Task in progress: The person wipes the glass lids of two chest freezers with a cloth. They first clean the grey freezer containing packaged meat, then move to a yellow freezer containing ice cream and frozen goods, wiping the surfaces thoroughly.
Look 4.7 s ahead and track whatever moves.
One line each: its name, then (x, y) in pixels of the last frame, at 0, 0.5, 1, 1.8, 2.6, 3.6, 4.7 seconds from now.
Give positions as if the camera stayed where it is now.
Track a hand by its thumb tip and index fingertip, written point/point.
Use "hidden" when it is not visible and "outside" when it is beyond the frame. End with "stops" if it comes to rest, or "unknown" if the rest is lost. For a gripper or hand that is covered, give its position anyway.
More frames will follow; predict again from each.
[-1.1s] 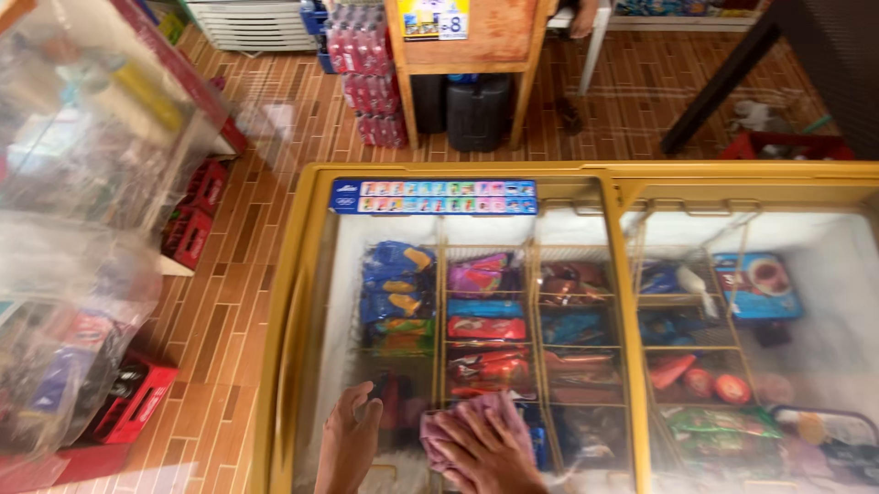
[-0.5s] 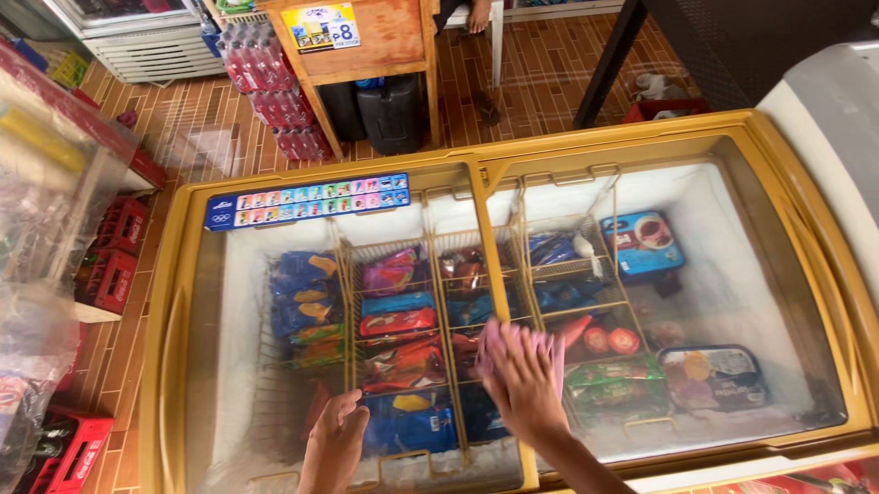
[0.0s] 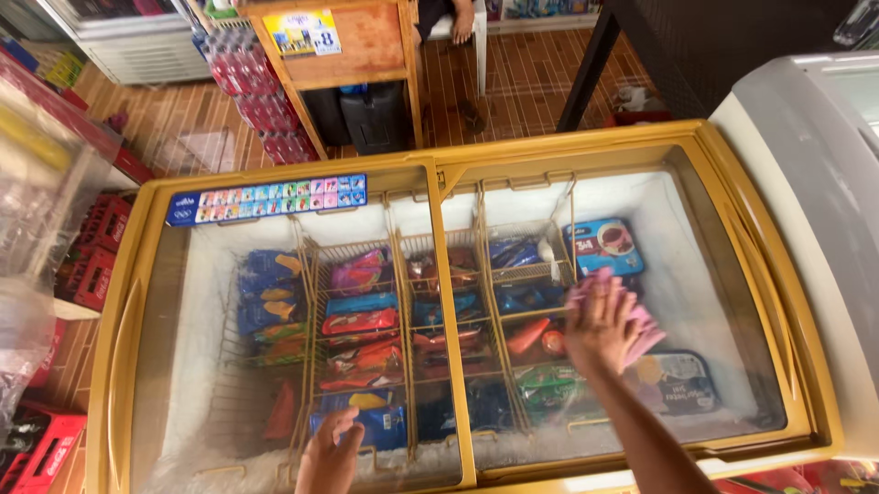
pink cloth: (614, 318) (607, 414) (515, 409) (769, 346) (627, 323) (527, 187) (539, 279)
left hand: (357, 424)/(351, 409) (379, 422)/(375, 406) (403, 433)/(401, 418) (480, 394)/(467, 379) (470, 370)/(457, 359) (439, 372)/(428, 367) (451, 381)/(439, 370)
right hand: (568, 303)/(596, 275) (579, 425)/(595, 389) (508, 433)/(494, 390) (732, 341)/(746, 313) (617, 346)/(600, 313) (507, 208)/(501, 180) (536, 295)/(529, 276)

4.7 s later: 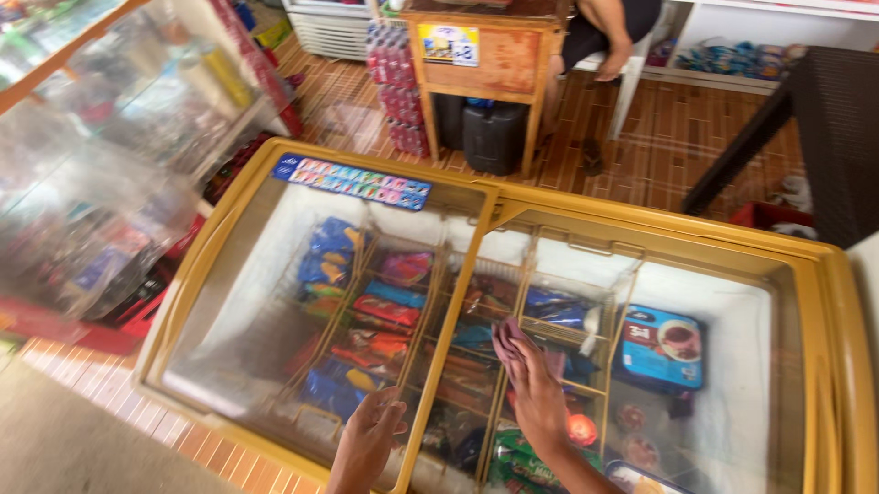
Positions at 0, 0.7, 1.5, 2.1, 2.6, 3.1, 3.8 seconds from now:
pink cloth: (522, 350) (388, 294) (260, 341) (267, 345) (145, 366) (177, 200) (151, 239)
left hand: (396, 408)/(396, 392) (244, 456)/(254, 447) outside (136, 493)/(156, 479) (76, 463)/(98, 455) (69, 415)/(89, 413) (89, 307)/(104, 308)
right hand: (511, 365)/(514, 343) (344, 323)/(347, 285) (237, 376)/(227, 350) (240, 380)/(234, 357) (122, 401)/(116, 389) (164, 215)/(165, 197) (131, 256)/(127, 243)

